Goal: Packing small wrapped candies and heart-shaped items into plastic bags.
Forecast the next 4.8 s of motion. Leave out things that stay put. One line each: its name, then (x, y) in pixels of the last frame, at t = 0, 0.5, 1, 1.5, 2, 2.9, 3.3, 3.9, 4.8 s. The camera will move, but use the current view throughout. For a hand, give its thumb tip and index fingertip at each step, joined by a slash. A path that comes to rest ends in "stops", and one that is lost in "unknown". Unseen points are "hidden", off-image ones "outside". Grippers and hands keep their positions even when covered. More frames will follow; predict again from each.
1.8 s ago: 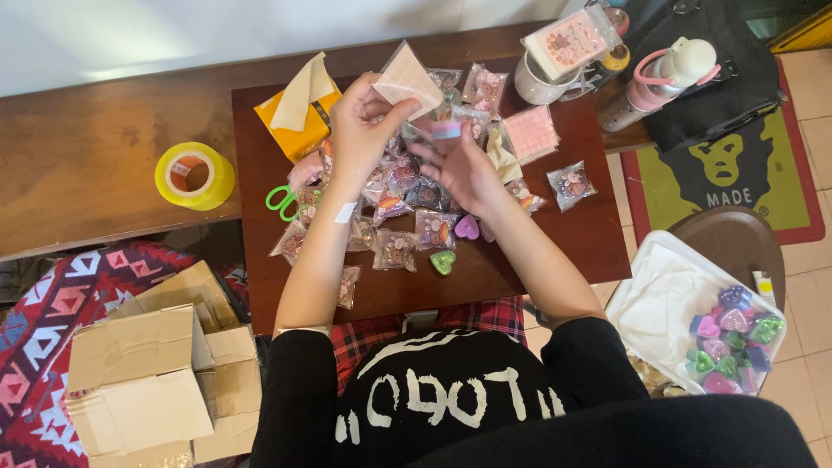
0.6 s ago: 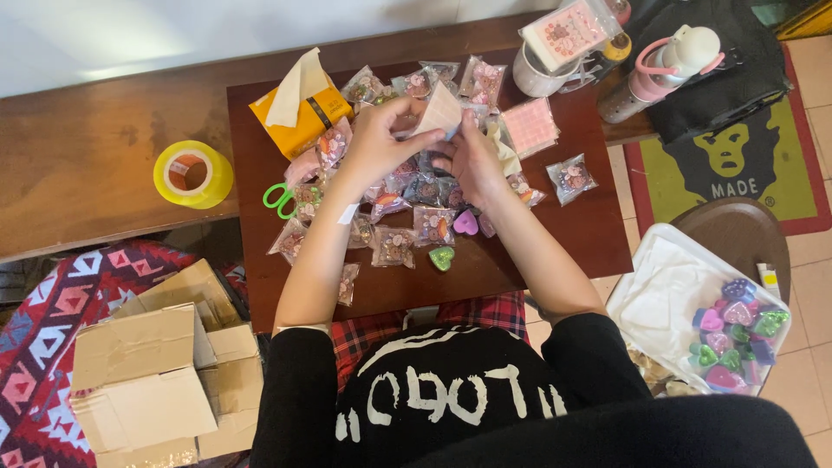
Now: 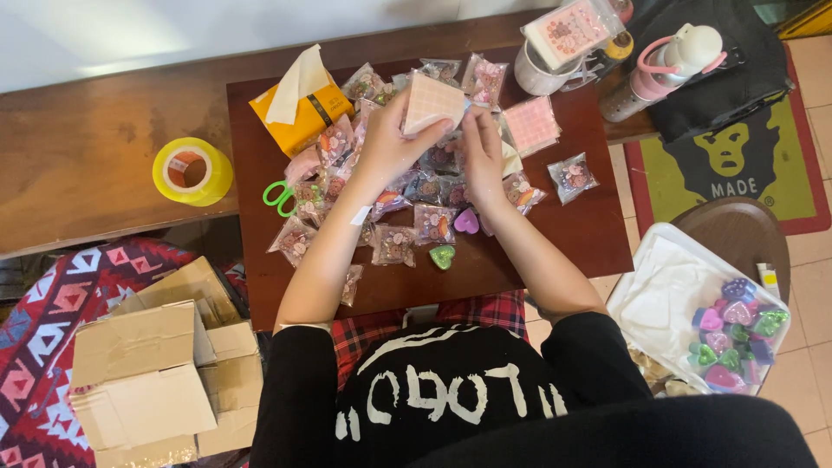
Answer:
cream checked plastic bag: (434, 104) (431, 99) (442, 112) (446, 120) (443, 123) (443, 129) (444, 129) (445, 135) (460, 134)
left hand: (449, 128)/(436, 95) (444, 123)/(440, 100) (446, 140)/(448, 100) (447, 133)/(439, 101) (432, 110)/(436, 98) (436, 119)/(442, 105) (433, 113)/(439, 102) (428, 118)/(426, 119) (454, 152)/(455, 107)
right hand: (475, 119)/(460, 111) (457, 126)/(458, 108) (459, 121)/(458, 109) (460, 125)/(494, 81) (459, 126)/(475, 101) (470, 117)/(468, 110) (476, 113)/(475, 116) (472, 122)/(474, 125) (483, 127)/(483, 131)

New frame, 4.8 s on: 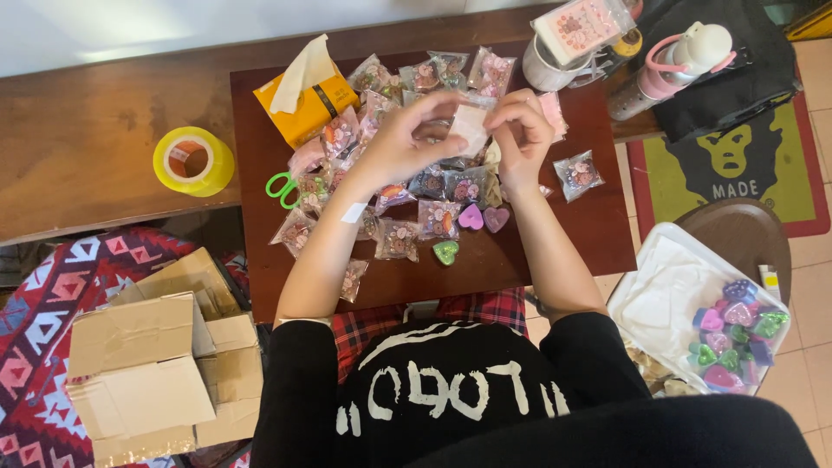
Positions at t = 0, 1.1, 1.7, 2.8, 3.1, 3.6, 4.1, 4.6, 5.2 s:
cream checked plastic bag: (468, 127) (455, 123) (456, 116) (445, 125) (444, 122) (449, 120) (442, 120) (414, 128) (414, 128)
left hand: (462, 146)/(463, 99) (448, 116)/(454, 92) (445, 112)/(451, 93) (440, 104)/(438, 102) (431, 104)/(440, 100) (444, 113)/(447, 102) (422, 105)/(440, 97) (373, 146)/(366, 106) (352, 273)/(318, 234)
right hand: (491, 121)/(492, 125) (478, 122)/(479, 118) (484, 121)/(493, 99) (464, 127)/(467, 126) (463, 130)/(468, 126) (468, 121)/(475, 117) (469, 118)/(473, 116) (420, 175)/(431, 156) (434, 129)/(438, 123)

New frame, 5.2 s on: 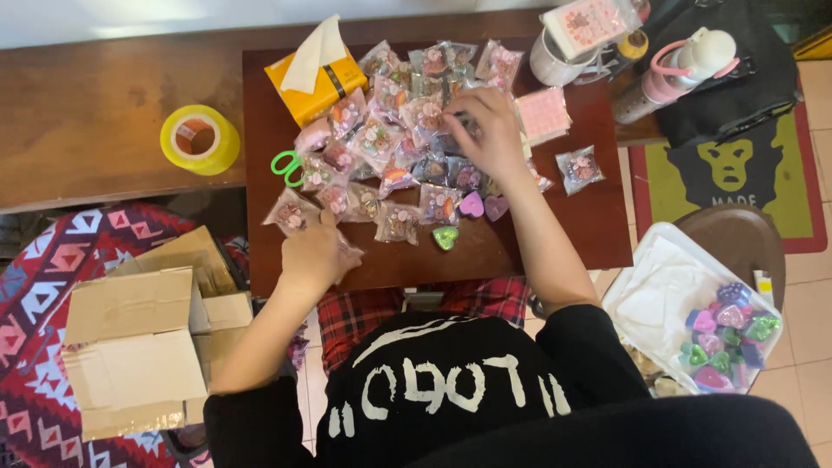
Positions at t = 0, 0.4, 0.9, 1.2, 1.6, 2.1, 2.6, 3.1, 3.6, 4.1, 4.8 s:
filled bear-print packet: (345, 257) (341, 220) (390, 101) (390, 106) stops
stack of checked plastic bags: (543, 116) (543, 116) (543, 116) (543, 116) (543, 116) (537, 119) (552, 118) (555, 125) (575, 120) (566, 100) (553, 122)
pink checked plastic bag: hidden hidden hidden hidden hidden hidden (552, 111) (554, 113) (563, 108) (563, 98) (380, 138)
left hand: (357, 262)/(325, 221) (356, 218)/(336, 189) (416, 117)/(400, 97) (414, 120)/(401, 93) (445, 189)/(441, 165) (450, 186)/(447, 170) (448, 185)/(445, 173) (537, 123)/(553, 91) (551, 121)/(549, 124) (561, 134)/(566, 137) (376, 131)/(364, 125)
right hand: (449, 121)/(453, 116) (452, 115)/(455, 109) (504, 90)/(501, 80) (572, 77)/(579, 63) (517, 187)/(525, 175) (542, 123)/(556, 106) (576, 101)/(577, 96) (589, 88)/(553, 94) (588, 89)/(544, 98) (543, 120)/(546, 110) (493, 201)/(490, 176)

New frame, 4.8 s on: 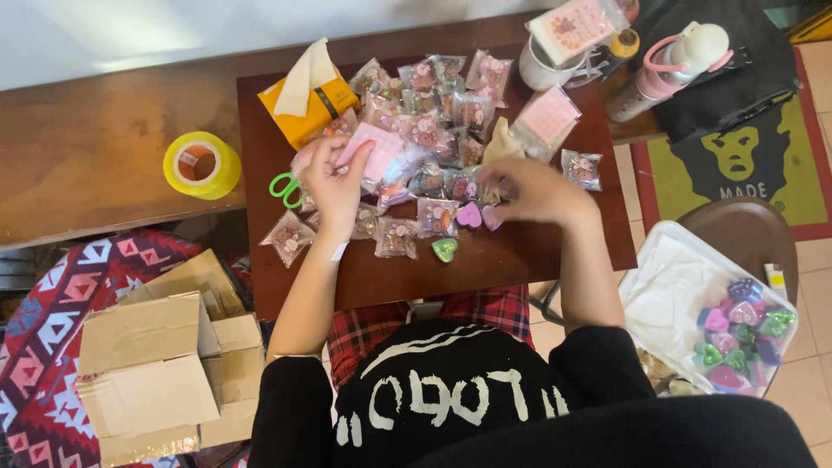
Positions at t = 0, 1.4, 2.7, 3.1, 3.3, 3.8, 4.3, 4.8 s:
pink checked plastic bag: (372, 152) (366, 150) (393, 166) (386, 160) (389, 162) (387, 155) (387, 162) (386, 169)
purple and blue heart box: (468, 216) (437, 192) (423, 169) (422, 159) (422, 158) (415, 145) hidden hidden
left hand: (367, 145)/(355, 141) (371, 154)/(354, 148) (400, 174)/(393, 153) (404, 177)/(397, 160) (405, 176)/(394, 156) (399, 171)/(385, 145) (402, 171)/(392, 142) (406, 176)/(391, 150)
right hand: (487, 208)/(483, 183) (446, 207)/(444, 174) (429, 176)/(445, 160) (437, 156)/(437, 152) (434, 146)/(439, 148) (417, 166)/(415, 132) (419, 164)/(417, 145) (418, 170)/(410, 154)

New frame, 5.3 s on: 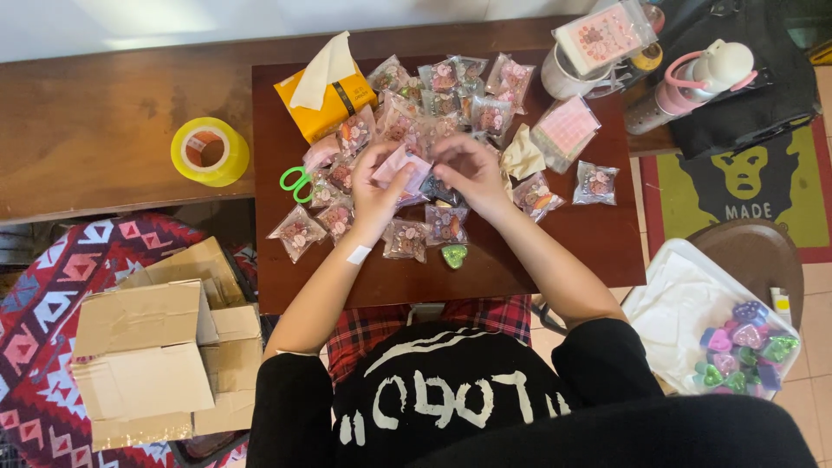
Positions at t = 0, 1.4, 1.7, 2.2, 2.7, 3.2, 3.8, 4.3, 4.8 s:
pink checked plastic bag: (402, 172) (429, 168) (429, 167) (430, 173) (430, 174) (426, 171) (481, 105) (468, 129) (482, 123)
left hand: (411, 168)/(399, 149) (406, 158)/(405, 149) (406, 159)/(403, 148) (404, 163)/(404, 159) (405, 158)/(402, 151) (409, 161)/(406, 149) (389, 147)/(390, 126) (403, 154)/(404, 146) (457, 184)/(458, 166)
right hand: (438, 169)/(441, 150) (448, 148)/(448, 132) (449, 147)/(447, 142) (454, 154)/(457, 151) (456, 158)/(451, 164) (445, 162)/(443, 156) (484, 118)/(503, 106) (476, 135)/(476, 121) (574, 117)/(591, 94)

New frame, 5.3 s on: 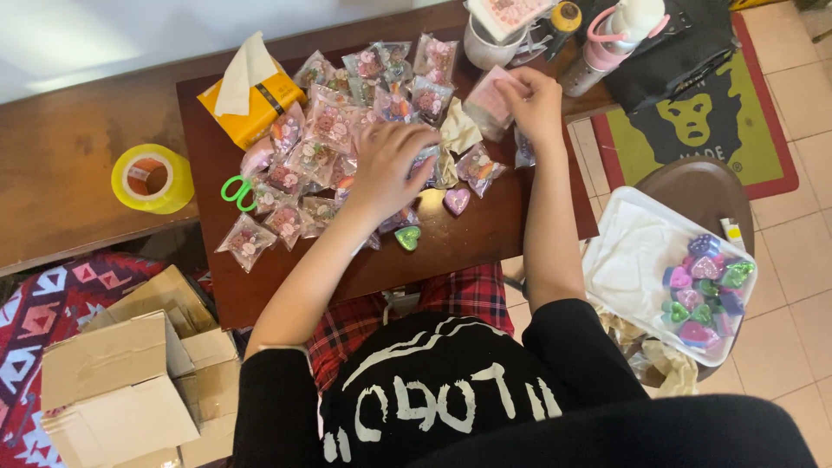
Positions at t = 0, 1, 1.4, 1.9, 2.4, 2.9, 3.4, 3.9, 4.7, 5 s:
stack of checked plastic bags: (493, 101) (499, 91) (494, 100) (435, 127) stops
pink checked plastic bag: (494, 94) (502, 108) (435, 81) (343, 130) (369, 137) (370, 146) (344, 138) (358, 154) stops
glittery pink heart box: (456, 200) (456, 200) (456, 200) (456, 200) (448, 195) (403, 165) (386, 159) (399, 165) hidden hidden
crumpled beige tissue: (459, 129) (459, 129) (459, 129) (459, 129) (459, 129) (459, 129) (458, 138) (412, 161) (396, 178) (404, 167)
left hand: (435, 159)/(436, 139) (483, 118)/(481, 116) (422, 95)/(413, 85) (349, 144)/(327, 127) (368, 169)/(378, 160) (395, 186)/(388, 155) (379, 180)/(367, 153) (393, 187)/(379, 164) (383, 192)/(379, 169) (396, 198)/(362, 168)
right hand: (499, 83)/(503, 80) (523, 66)/(497, 98) (496, 83)/(487, 91) (454, 131)/(456, 123) (442, 208)/(433, 185) (402, 189)/(393, 135) (463, 137)/(466, 124) (427, 161)/(396, 144) (400, 189)/(390, 157) (403, 188)/(395, 170)

